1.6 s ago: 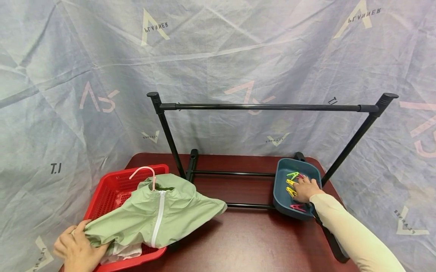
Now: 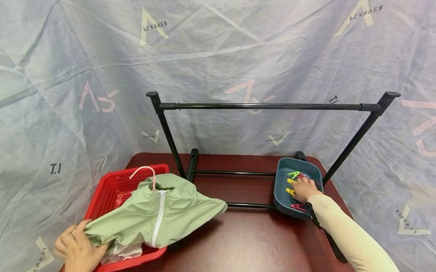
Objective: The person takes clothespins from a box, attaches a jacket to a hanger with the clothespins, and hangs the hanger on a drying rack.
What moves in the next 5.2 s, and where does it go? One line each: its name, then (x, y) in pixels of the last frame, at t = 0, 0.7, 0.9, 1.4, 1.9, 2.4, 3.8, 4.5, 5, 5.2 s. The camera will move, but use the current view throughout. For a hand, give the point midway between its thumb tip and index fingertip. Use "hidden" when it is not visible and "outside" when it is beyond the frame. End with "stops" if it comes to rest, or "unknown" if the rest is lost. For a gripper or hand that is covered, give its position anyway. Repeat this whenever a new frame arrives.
yellow clothespin: (291, 191) (291, 191) (291, 191) (292, 189) (292, 187) (291, 184) (290, 180) (289, 178) stops
right hand: (294, 193) (294, 192) (294, 192) (295, 190) (295, 187) (294, 184) (293, 182) stops

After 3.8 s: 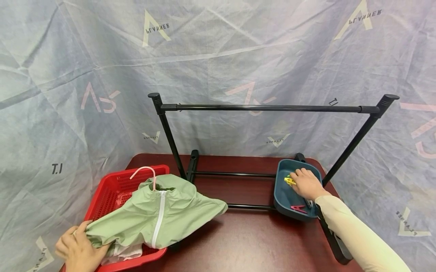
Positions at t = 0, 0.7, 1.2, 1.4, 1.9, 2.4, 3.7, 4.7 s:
yellow clothespin: (290, 181) (289, 179) (289, 178) (289, 178) (288, 177) (284, 178) (275, 180) (268, 184)
right hand: (293, 183) (293, 182) (291, 181) (291, 181) (289, 180) (285, 180) (277, 181) (270, 186)

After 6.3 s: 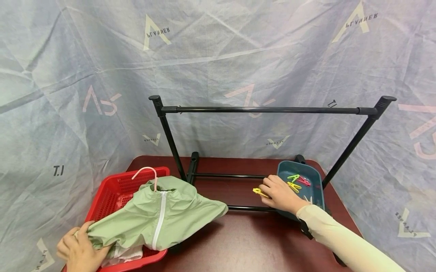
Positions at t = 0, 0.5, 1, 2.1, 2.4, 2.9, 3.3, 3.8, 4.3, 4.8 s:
yellow clothespin: (260, 193) (259, 194) (256, 196) (246, 199) (244, 199) (240, 198) (239, 199) (237, 198) (233, 198) (229, 197)
right hand: (262, 195) (260, 196) (258, 197) (249, 200) (246, 200) (241, 200) (241, 199) (238, 199) (235, 199) (230, 198)

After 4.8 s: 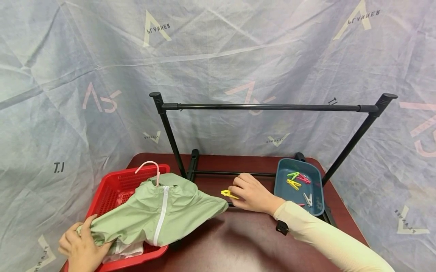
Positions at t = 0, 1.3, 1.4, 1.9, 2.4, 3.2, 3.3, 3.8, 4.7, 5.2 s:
yellow clothespin: (230, 194) (216, 194) (214, 194) (210, 194) (207, 194) (200, 197) (199, 197) (196, 199) (191, 200) (188, 201)
right hand: (231, 194) (217, 194) (215, 194) (210, 194) (208, 194) (201, 197) (200, 198) (197, 199) (193, 199) (189, 201)

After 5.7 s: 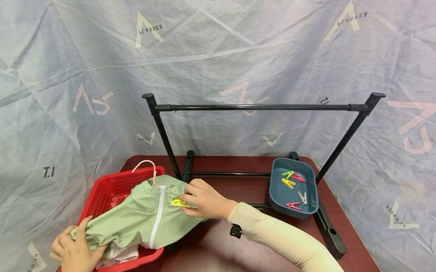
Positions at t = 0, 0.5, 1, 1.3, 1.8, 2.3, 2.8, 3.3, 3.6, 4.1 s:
yellow clothespin: (179, 204) (176, 205) (173, 204) (171, 205) (167, 204) (162, 205) (158, 204) (155, 204) (152, 203) (148, 203)
right hand: (181, 204) (177, 205) (173, 205) (171, 205) (168, 204) (165, 205) (161, 204) (157, 203) (155, 203) (151, 203)

